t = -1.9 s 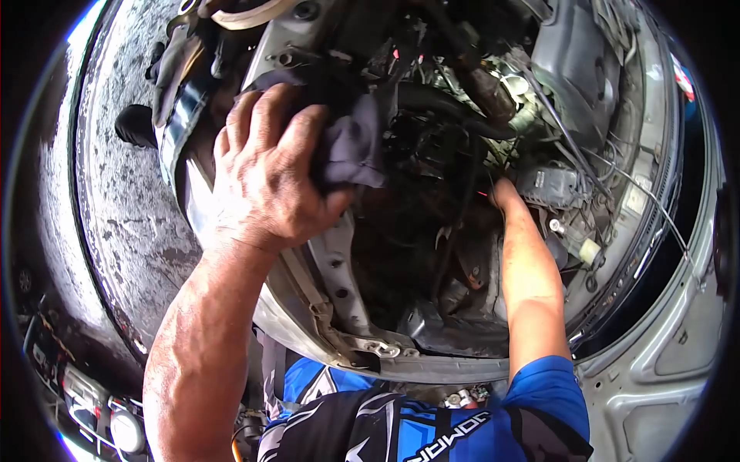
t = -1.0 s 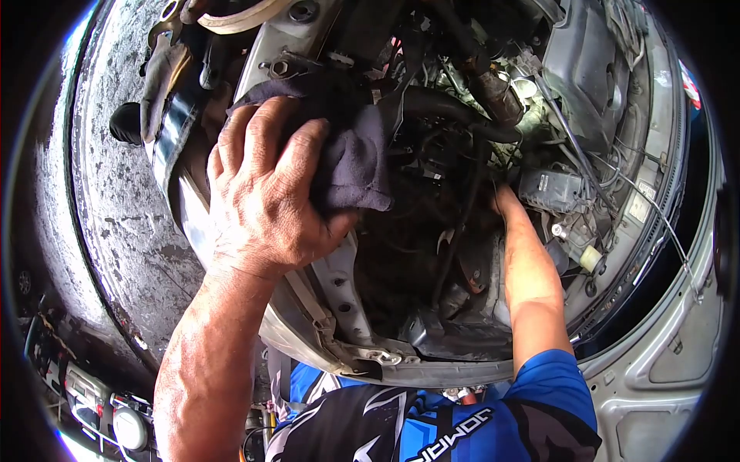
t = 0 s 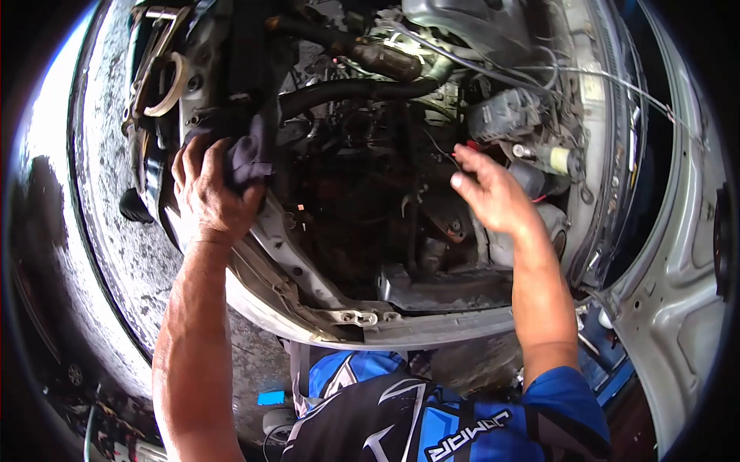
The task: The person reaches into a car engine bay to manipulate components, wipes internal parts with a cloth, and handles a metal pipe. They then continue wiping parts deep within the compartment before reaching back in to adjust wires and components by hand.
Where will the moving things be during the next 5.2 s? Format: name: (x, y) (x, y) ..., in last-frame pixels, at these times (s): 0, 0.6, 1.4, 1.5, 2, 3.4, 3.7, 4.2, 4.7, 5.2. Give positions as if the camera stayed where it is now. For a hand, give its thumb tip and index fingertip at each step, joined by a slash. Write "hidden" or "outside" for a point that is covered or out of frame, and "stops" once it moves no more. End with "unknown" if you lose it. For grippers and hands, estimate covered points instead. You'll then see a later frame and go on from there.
dark purple-gray cloth: (239, 156) (236, 160) (234, 158) (234, 158) (237, 158) (422, 285) (397, 301) (406, 307) (210, 210) (221, 177)
left hand: (250, 178)/(227, 135) (244, 167)/(225, 133) (251, 170)/(224, 135) (252, 169)/(225, 134) (249, 169)/(230, 133) (415, 309)/(435, 256) (383, 311)/(388, 267) (402, 304)/(408, 266) (212, 206)/(184, 173) (226, 185)/(191, 156)
right hand: (455, 177)/(460, 149) (453, 247)/(458, 225) (421, 307)/(429, 291) (422, 308)/(428, 291) (423, 296)/(432, 279) (412, 312)/(418, 271) (415, 314)/(414, 267) (410, 334)/(411, 287) (422, 303)/(421, 254) (450, 250)/(462, 213)

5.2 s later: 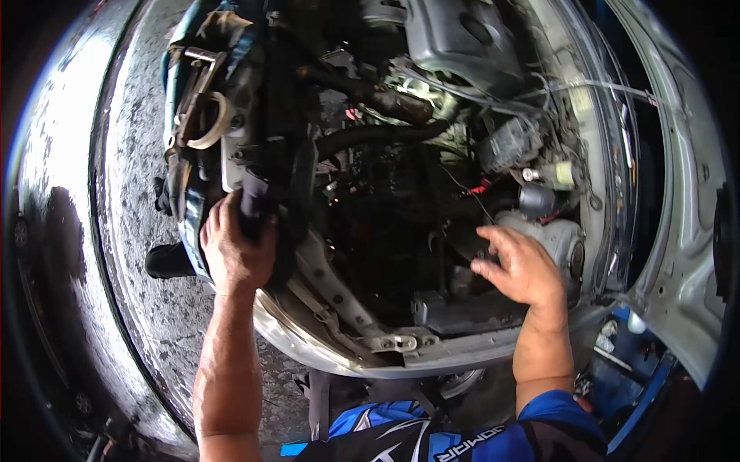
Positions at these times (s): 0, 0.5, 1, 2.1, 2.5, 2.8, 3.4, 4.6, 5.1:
dark purple-gray cloth: (264, 208) (229, 184) (194, 144) hidden hidden (213, 192) (253, 207) (249, 219) (241, 197)
left hand: (268, 216)/(235, 187) (245, 191)/(210, 168) (205, 160)/(191, 132) (225, 178)/(229, 155) (219, 172)/(218, 145) (235, 192)/(213, 169) (261, 209)/(230, 189) (259, 216)/(237, 197) (247, 218)/(231, 206)
right hand: (479, 265)/(486, 230) (609, 280)/(619, 265) (589, 293)/(596, 285) (583, 299)/(588, 295) (584, 300)/(588, 297) (586, 292)/(589, 295) (596, 285)/(596, 285) (190, 209)/(183, 173) (346, 355)/(335, 320)

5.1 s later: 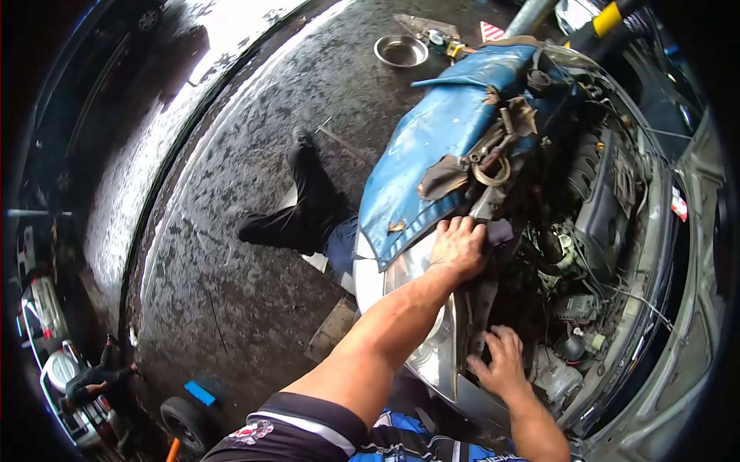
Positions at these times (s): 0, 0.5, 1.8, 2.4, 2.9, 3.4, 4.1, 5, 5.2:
dark purple-gray cloth: (495, 234) (494, 237) (473, 299) hidden hidden hidden (483, 281) stops
metal pipe with flattened end: hidden hidden (410, 388) (402, 379) (388, 348) (398, 374) (511, 457) (529, 310) (530, 306)
left hand: (488, 247)/(481, 231) (491, 251)/(484, 227) (480, 311)/(484, 287) (474, 258)/(491, 234) (482, 262)/(494, 241) (472, 266)/(479, 246) (489, 294)/(480, 273) (483, 291)/(475, 275) (482, 291)/(474, 274)
right hand: (471, 358)/(486, 334) (453, 381)/(476, 350) outside/(366, 461) (384, 387)/(383, 388) (379, 357)/(381, 358) (387, 380)/(389, 376) outside/(510, 461) (536, 317)/(537, 309) (539, 314)/(540, 306)

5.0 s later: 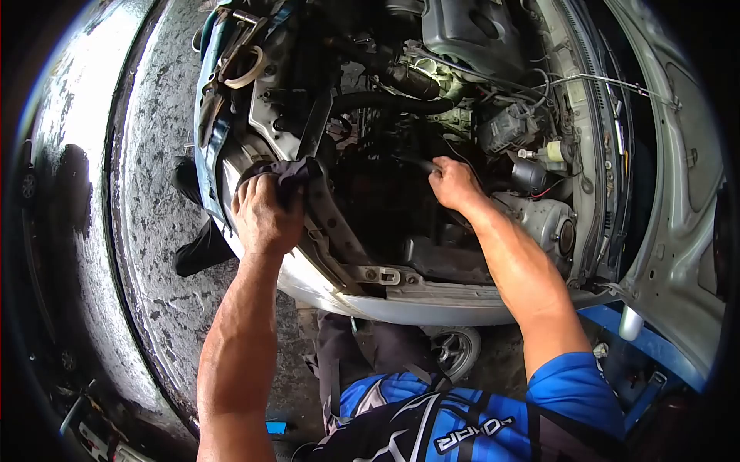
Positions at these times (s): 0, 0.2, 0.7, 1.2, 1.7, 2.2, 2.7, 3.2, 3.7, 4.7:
metal pipe with flattened end: (419, 164) (415, 159) (430, 160) (412, 147) (412, 141) (415, 134) (416, 134) (421, 137) hidden hidden
right hand: (435, 167)/(435, 157) (436, 160)/(436, 151) (455, 163)/(454, 153) (424, 133)/(429, 127) (426, 111)/(432, 110) (428, 100)/(433, 93) (431, 100)/(433, 92) (434, 104)/(439, 99) (419, 112)/(422, 105) (421, 109)/(424, 103)

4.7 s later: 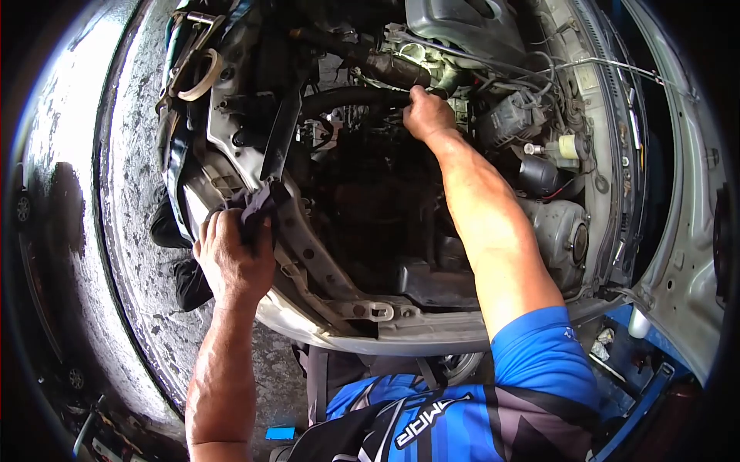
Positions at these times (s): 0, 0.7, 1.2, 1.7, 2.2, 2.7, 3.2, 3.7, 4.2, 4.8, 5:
dark purple-gray cloth: (257, 206) (257, 210) (256, 208) (254, 209) (249, 211) (252, 215) (250, 225) (248, 227) (245, 209) (230, 225) (229, 230)
metal pipe with flattened end: hidden hidden hidden (433, 111) (486, 141) (512, 173) (516, 194) (518, 203) (331, 133) (211, 144) (217, 145)
left hand: (261, 218)/(243, 212) (262, 219)/(244, 215) (261, 218)/(240, 216) (260, 215)/(242, 203) (260, 218)/(245, 208) (256, 225)/(242, 215) (253, 230)/(244, 224) (259, 233)/(240, 223) (258, 222)/(240, 215) (260, 235)/(238, 225) (242, 241)/(226, 228)
right hand: (411, 103)/(414, 96) (410, 103)/(414, 94) (410, 103)/(414, 96) (455, 67)/(456, 63) (517, 108)/(517, 101) (555, 163)/(557, 154) (572, 192)/(573, 185) (580, 192)/(579, 187) (436, 142)/(404, 126) (223, 184)/(220, 136) (230, 189)/(238, 161)

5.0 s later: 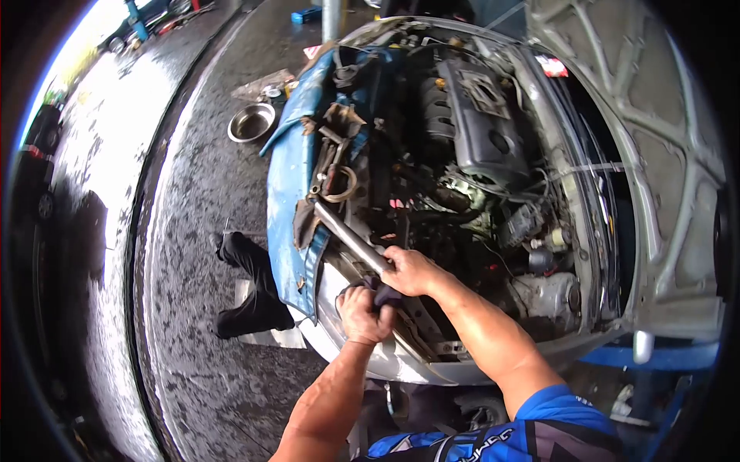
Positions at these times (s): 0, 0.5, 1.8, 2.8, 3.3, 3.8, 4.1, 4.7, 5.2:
dark purple-gray cloth: (379, 293) (297, 213) (264, 175) (492, 317) (519, 292) (509, 302) (528, 274) (519, 222) (464, 213)
metal pipe with flattened end: (353, 239) (357, 260) (366, 258) (376, 268) stops
long box-end wrench: hidden hidden (301, 167) (530, 323) (518, 319) (508, 316) (504, 314) (510, 238) hidden
left hand: (389, 300)/(377, 292) (309, 209)/(289, 211) (266, 156)/(258, 138) (492, 327)/(495, 303) (527, 308)/(504, 267) (493, 345)/(485, 346) (490, 337)/(481, 339) (396, 186)/(388, 171) (388, 185)/(388, 177)
right hand: (384, 269)/(382, 253) (379, 291)/(387, 275) (382, 298)/(394, 274) (562, 282)/(551, 286) (530, 287)/(519, 272) (551, 257)/(540, 252) (570, 273)/(559, 255) (524, 229)/(526, 214) (474, 218)/(470, 206)

